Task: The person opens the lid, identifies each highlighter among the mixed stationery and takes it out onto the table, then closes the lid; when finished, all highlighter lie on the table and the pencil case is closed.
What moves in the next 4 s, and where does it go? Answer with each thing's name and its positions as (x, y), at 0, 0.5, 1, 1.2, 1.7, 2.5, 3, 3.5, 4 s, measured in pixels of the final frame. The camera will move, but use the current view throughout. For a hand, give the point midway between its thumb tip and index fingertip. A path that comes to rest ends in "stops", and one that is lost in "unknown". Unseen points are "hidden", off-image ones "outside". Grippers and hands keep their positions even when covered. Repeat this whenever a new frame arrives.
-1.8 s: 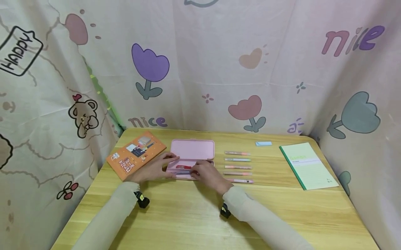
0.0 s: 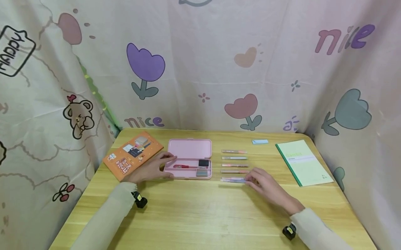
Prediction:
right hand: (242, 184) (243, 191) (242, 191) (242, 191) (240, 188) (206, 160) (201, 155) (204, 150) (199, 160)

